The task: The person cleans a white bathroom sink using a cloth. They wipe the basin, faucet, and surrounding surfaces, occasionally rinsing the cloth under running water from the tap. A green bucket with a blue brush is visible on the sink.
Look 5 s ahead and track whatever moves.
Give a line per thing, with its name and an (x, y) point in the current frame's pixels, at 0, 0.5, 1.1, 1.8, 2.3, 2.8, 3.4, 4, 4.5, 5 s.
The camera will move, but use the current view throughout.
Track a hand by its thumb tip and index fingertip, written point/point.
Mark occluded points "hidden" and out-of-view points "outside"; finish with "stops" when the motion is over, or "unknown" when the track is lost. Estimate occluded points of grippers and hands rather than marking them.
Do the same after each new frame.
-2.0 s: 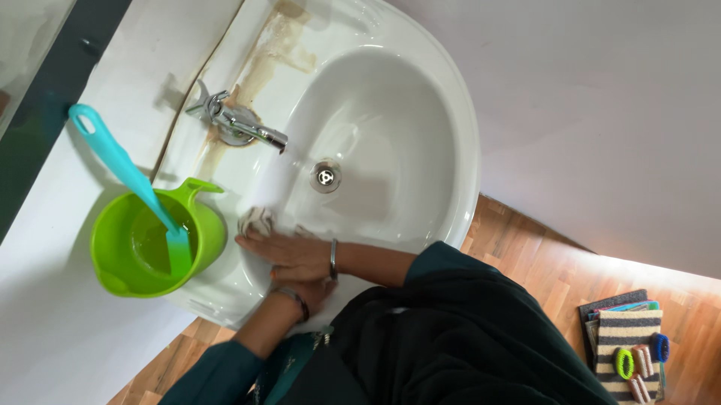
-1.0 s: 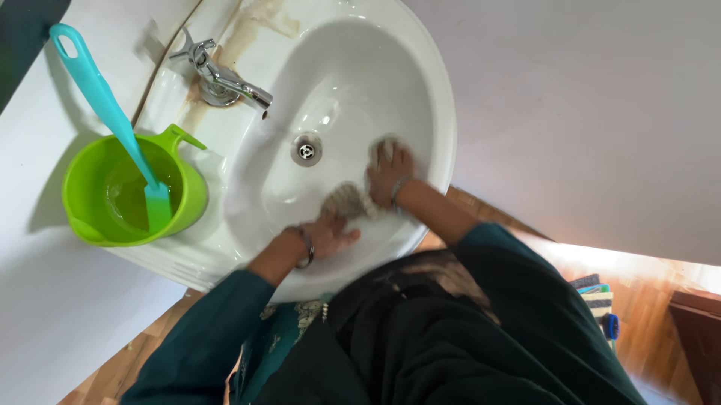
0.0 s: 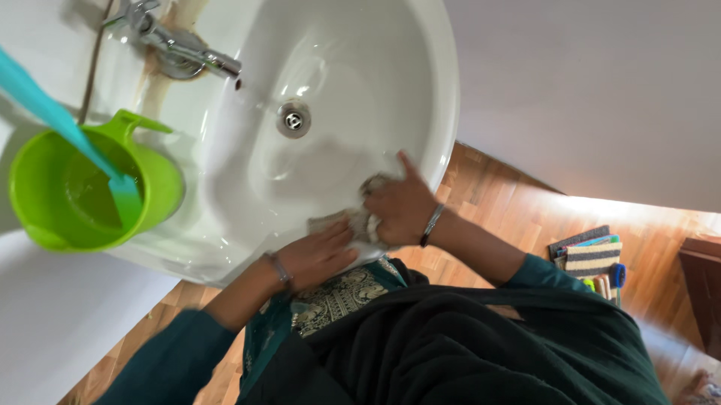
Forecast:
beige striped cloth: (358, 219) (437, 67) (406, 176) (280, 231) (147, 221) (178, 256) (318, 247) (407, 188) (412, 117) (397, 197)
left hand: (354, 256)/(349, 232) (448, 101)/(430, 58) (398, 201)/(392, 183) (251, 268)/(263, 250) (123, 249)/(109, 243) (169, 276)/(169, 266) (297, 285)/(306, 258) (395, 211)/(400, 168) (402, 147)/(385, 104) (385, 215)/(386, 172)
right hand: (383, 226)/(378, 213) (448, 71)/(479, 12) (414, 175)/(427, 158) (261, 278)/(285, 250) (161, 225)/(163, 216) (191, 260)/(212, 241) (306, 241)/(352, 231) (403, 172)/(448, 159) (412, 107)/(437, 95) (392, 220)/(417, 200)

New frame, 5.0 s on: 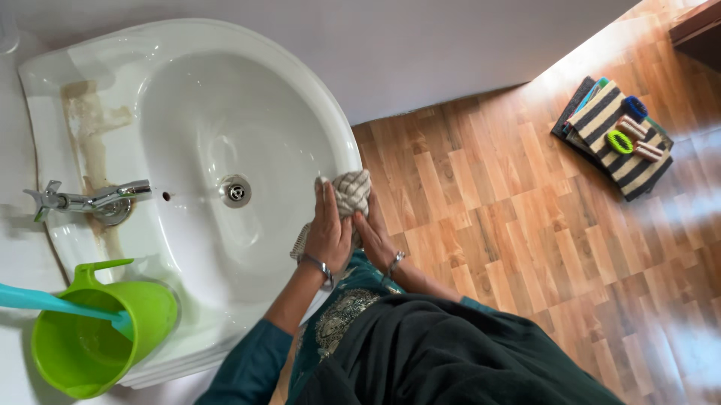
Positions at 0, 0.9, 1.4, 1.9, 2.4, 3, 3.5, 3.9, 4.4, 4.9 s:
beige striped cloth: (349, 196) (223, 7) outside outside (175, 20) (251, 37) (102, 40) (64, 79) (93, 100) (185, 52)
left hand: (349, 216)/(325, 183) (253, 11)/outside outside outside (209, 14)/outside (260, 62)/(241, 33) (151, 62)/(107, 52) (155, 108)/(98, 119) (166, 112)/(115, 123) (218, 90)/(185, 64)
right hand: (358, 216)/(371, 185) (257, 8)/(252, 7) outside outside/(118, 12) (225, 20)/outside (274, 56)/(257, 14) (120, 56)/(64, 13) (101, 127)/(48, 101) (131, 125)/(102, 124) (223, 68)/(180, 45)

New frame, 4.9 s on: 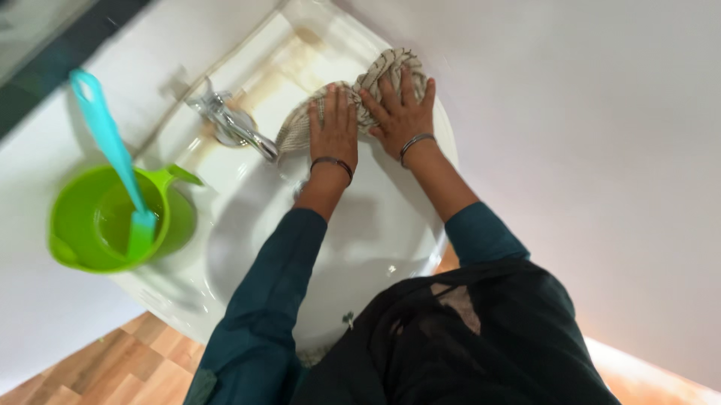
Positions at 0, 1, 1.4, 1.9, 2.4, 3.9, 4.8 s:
beige striped cloth: (360, 97) (352, 217) (344, 123) (234, 205) (224, 243) (374, 252) (306, 230)
left hand: (351, 135)/(351, 100) (357, 270)/(372, 255) (334, 172)/(331, 147) (259, 272)/(240, 250) (242, 311)/(236, 303) (263, 326)/(261, 315) (320, 252)/(296, 224)
right hand: (370, 131)/(363, 91) (371, 237)/(364, 222) (350, 149)/(331, 124) (242, 225)/(227, 196) (227, 278)/(207, 233) (373, 273)/(374, 256) (308, 273)/(277, 250)

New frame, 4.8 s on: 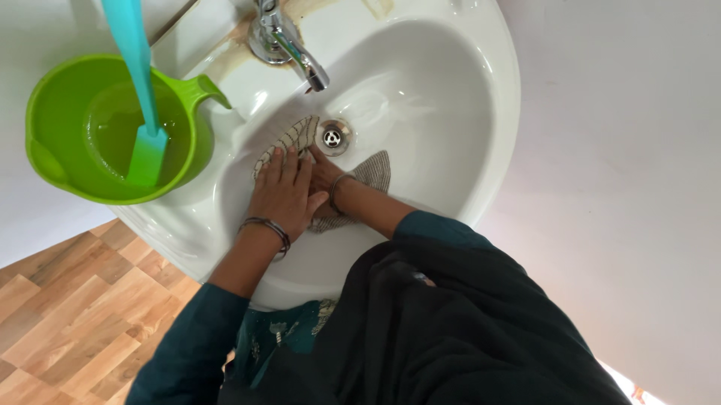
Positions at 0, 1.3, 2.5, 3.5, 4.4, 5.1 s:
beige striped cloth: (313, 163) (346, 211) (407, 193) (362, 220) (399, 126) (411, 121)
left hand: (324, 193)/(304, 154) (290, 225)/(292, 202) (313, 171)/(321, 133) (302, 224)/(324, 200) (397, 154)/(394, 119) (403, 155)/(401, 118)
right hand: (302, 208)/(275, 174) (411, 205)/(405, 193) (482, 176)/(479, 183) (422, 229)/(421, 220) (402, 151)/(404, 122) (410, 164)/(417, 129)

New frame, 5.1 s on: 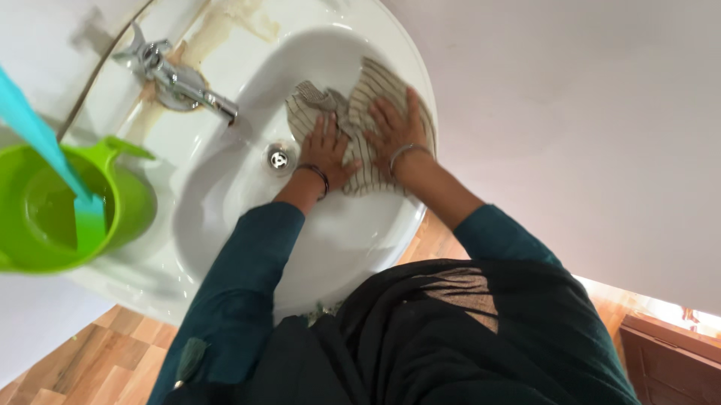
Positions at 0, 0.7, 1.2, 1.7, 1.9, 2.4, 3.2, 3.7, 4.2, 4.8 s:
beige striped cloth: (356, 126) (241, 229) (289, 97) (305, 132) (294, 179) (346, 215) outside (214, 25) outside outside
left hand: (362, 160)/(347, 127) (230, 258)/(216, 215) (269, 135)/(275, 101) (310, 156)/(300, 119) (305, 214)/(293, 174) (353, 248)/(350, 218) (332, 5)/outside (249, 61)/(210, 39) (235, 3)/outside outside
right hand: (372, 163)/(364, 130) (239, 282)/(230, 246) (273, 151)/(279, 107) (301, 157)/(304, 127) (297, 217)/(298, 180) (359, 243)/(364, 212) outside (225, 39)/outside outside outside

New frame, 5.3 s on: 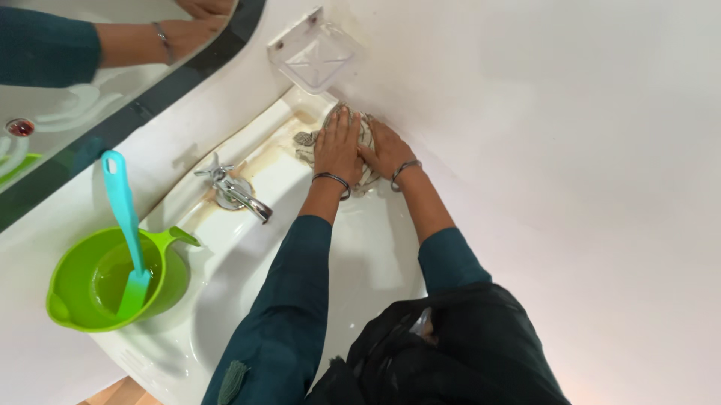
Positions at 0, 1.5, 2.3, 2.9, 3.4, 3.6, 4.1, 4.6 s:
beige striped cloth: (355, 146) (294, 368) (140, 350) outside (228, 337) (233, 326) (223, 273) (219, 271)
left hand: (356, 157)/(356, 111) outside (110, 375)/(89, 341) outside (215, 374)/(220, 334) (223, 357)/(242, 321) (248, 319)/(227, 278) (243, 322)/(223, 280)
right hand: (360, 148)/(372, 117) (297, 390)/(325, 372) (138, 402)/(148, 358) outside (244, 376)/(257, 370) (252, 355)/(267, 328) (235, 282)/(228, 254) (218, 277)/(208, 241)

